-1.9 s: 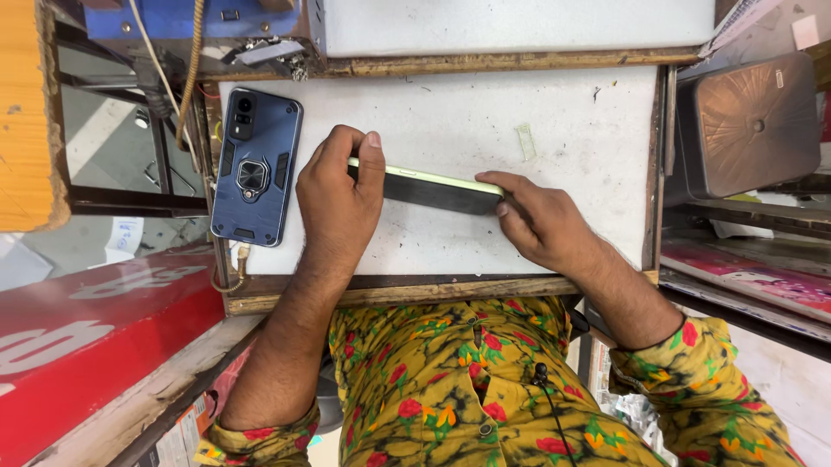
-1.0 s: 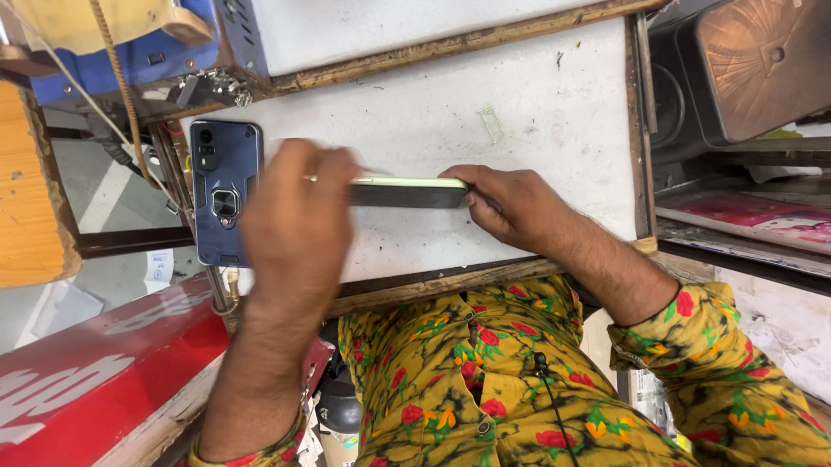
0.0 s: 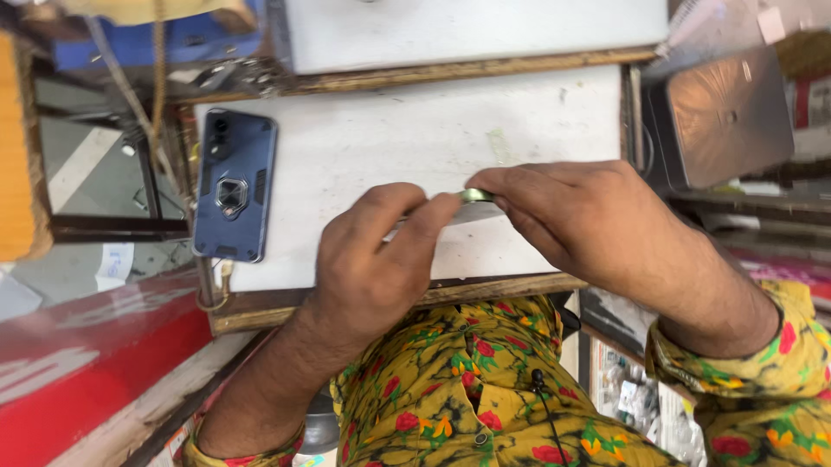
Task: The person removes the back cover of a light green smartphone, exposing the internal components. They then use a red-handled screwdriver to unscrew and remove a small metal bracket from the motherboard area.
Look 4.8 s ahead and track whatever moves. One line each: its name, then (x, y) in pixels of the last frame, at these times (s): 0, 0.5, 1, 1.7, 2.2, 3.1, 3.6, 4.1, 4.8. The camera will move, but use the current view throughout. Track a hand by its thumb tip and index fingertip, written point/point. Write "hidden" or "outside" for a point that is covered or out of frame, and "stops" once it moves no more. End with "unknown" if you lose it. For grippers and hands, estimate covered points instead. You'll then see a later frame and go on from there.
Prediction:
black smartphone body: (465, 211) (431, 209) (438, 199) (452, 217) (483, 216) (410, 208) (435, 222) (443, 228) (425, 141)
light green phone back cover: (470, 196) (431, 189) (437, 181) (453, 204) (482, 212) (420, 186) (446, 199) (435, 165) (395, 139)
left hand: (433, 213)/(449, 190) (429, 206)/(446, 190) (444, 199)/(446, 183) (427, 217)/(431, 196) (273, 67)/(238, 72) (388, 161)/(379, 143) (431, 158)/(409, 143) (442, 181)/(423, 165) (410, 213)/(392, 163)
right hand: (505, 210)/(481, 179) (486, 195)/(466, 164) (491, 191)/(474, 158) (499, 208)/(480, 182) (557, 187)/(532, 179) (468, 231)/(448, 208) (465, 233)/(444, 179) (449, 186)/(445, 158) (453, 125)/(459, 73)

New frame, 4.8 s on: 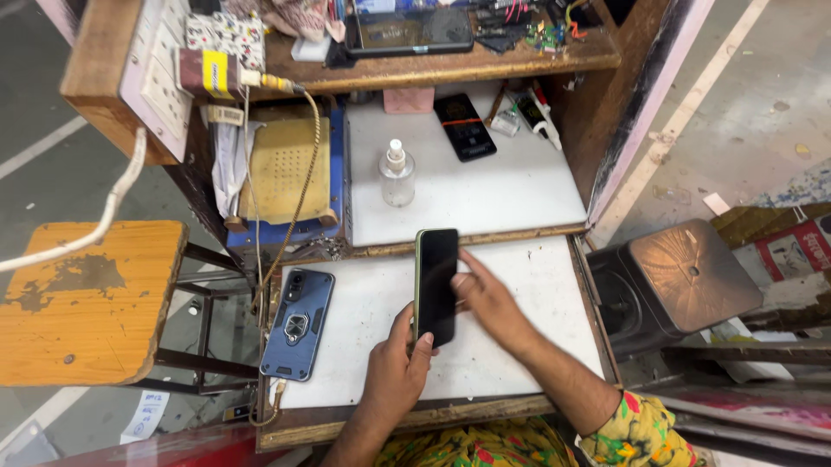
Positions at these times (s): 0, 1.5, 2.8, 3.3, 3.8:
left hand: (429, 337)/(416, 304) (422, 358)/(412, 300) (417, 359)/(413, 306) (420, 357)/(409, 306) (422, 352)/(413, 299)
right hand: (455, 275)/(456, 246) (420, 336)/(441, 249) (428, 325)/(437, 249) (425, 326)/(432, 250) (429, 334)/(437, 247)

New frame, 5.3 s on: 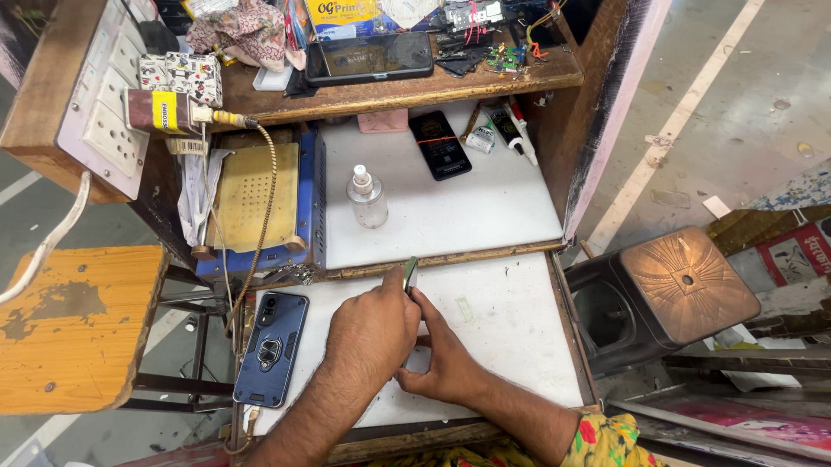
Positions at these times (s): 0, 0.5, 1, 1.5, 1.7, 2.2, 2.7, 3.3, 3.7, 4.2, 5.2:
black smartphone body: (413, 283) (411, 282) (419, 312) (424, 335) (421, 339) (423, 359) (427, 355) (428, 343) (432, 336) (449, 338) (462, 362)
light green phone back cover: (409, 275) (405, 274) (412, 299) (415, 316) (413, 324) (411, 346) (415, 342) (415, 336) (406, 330) (410, 336) (416, 317)
left hand: (407, 303)/(391, 276) (402, 300)/(385, 274) (429, 291)/(414, 247) (430, 299)/(418, 255) (427, 299)/(416, 257) (427, 312)/(417, 274) (424, 309)/(416, 273) (420, 301)/(419, 271) (412, 289)/(415, 262) (410, 298)/(414, 284) (388, 325)/(392, 287)
right hand: (397, 373)/(417, 289) (398, 377)/(416, 292) (408, 370)/(426, 279) (416, 340)/(437, 265) (415, 346)/(426, 268) (421, 349)/(421, 280) (427, 343)/(420, 270) (427, 332)/(426, 263) (434, 329)/(438, 263) (455, 285)/(436, 265) (489, 358)/(496, 318)

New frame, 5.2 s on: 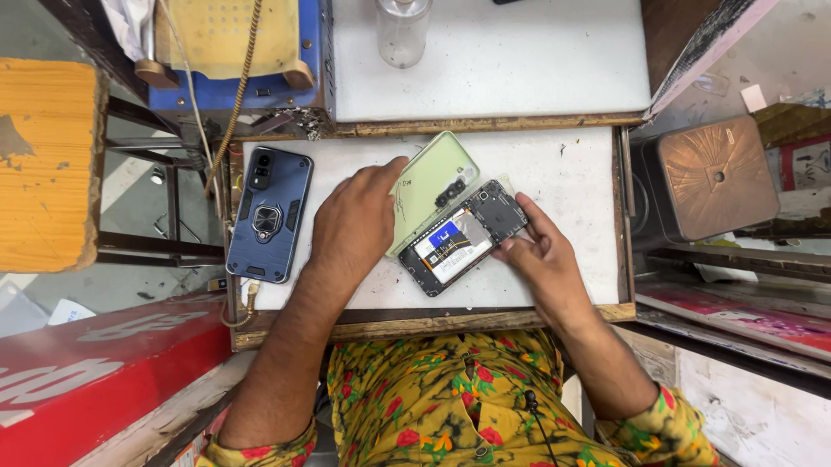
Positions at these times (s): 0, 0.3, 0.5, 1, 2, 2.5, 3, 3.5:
black smartphone body: (462, 239) (457, 253) (453, 261) (455, 259) (465, 254) (426, 240) stops
light green phone back cover: (426, 188) (421, 197) (421, 197) (421, 197) (421, 197) (425, 176) (419, 168) (419, 168)
left hand: (396, 197)/(406, 149) (427, 284)/(414, 234) (397, 279)/(384, 247) (375, 391)/(368, 391) (444, 300)/(422, 230) (412, 279)/(401, 238) (413, 275)/(404, 246) (413, 277)/(404, 248)
right hand: (507, 245)/(520, 200) (490, 275)/(509, 215) (484, 283)/(504, 228) (498, 355)/(500, 346) (514, 269)/(519, 231) (489, 265)/(490, 236) (465, 231)/(464, 213) (463, 229)/(474, 207)

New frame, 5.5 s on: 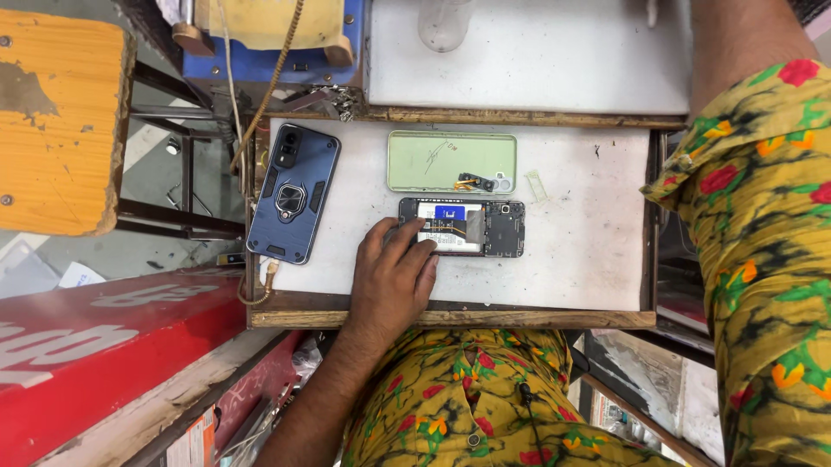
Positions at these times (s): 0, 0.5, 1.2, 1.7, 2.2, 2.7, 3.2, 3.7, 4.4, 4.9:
red-handled screwdriver: hidden hidden (549, 167) (377, 201) (384, 201) (412, 203) hidden hidden hidden hidden
left hand: (435, 264)/(430, 243) (427, 262)/(424, 245) (432, 274)/(423, 247) (396, 212)/(359, 181) (403, 203)/(377, 176) (417, 204)/(409, 193) (410, 205)/(408, 189) (406, 206)/(406, 193) (411, 224)/(422, 191) (426, 199)/(411, 181)

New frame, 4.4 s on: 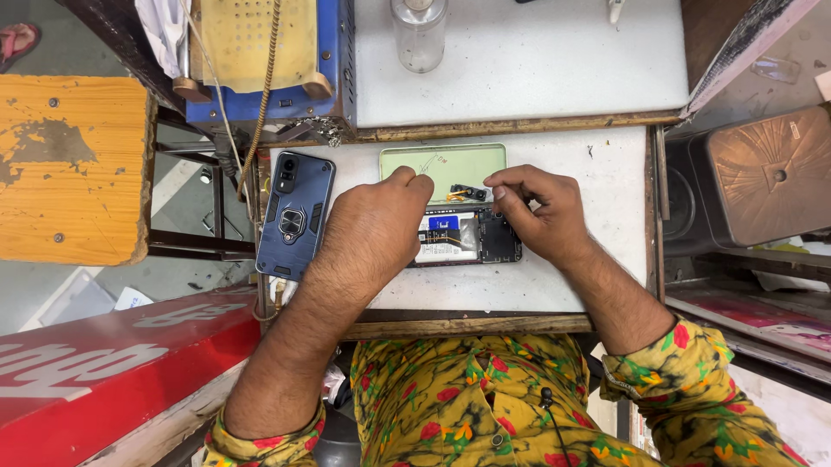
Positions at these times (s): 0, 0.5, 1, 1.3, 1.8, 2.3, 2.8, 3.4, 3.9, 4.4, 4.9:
red-handled screwdriver: hidden hidden (406, 209) (405, 205) hidden hidden hidden hidden (361, 216) (355, 232) (366, 217)
left hand: (403, 231)/(412, 199) (415, 206)/(401, 191) (410, 201)/(410, 174) (408, 205)/(400, 170) (401, 213)/(402, 193) (408, 205)/(404, 183) (413, 208)/(407, 190) (412, 197)/(391, 195) (374, 209)/(353, 205) (363, 230)/(345, 214) (375, 213)/(356, 209)
right hand: (496, 187)/(488, 179) (463, 239)/(453, 231) (528, 170)/(513, 177) (544, 149)/(530, 172) (486, 187)/(482, 173) (493, 186)/(483, 175) (494, 184)/(485, 174) (490, 189)/(484, 177) (453, 220)/(445, 204) (396, 220)/(402, 209) (436, 186)/(449, 175)

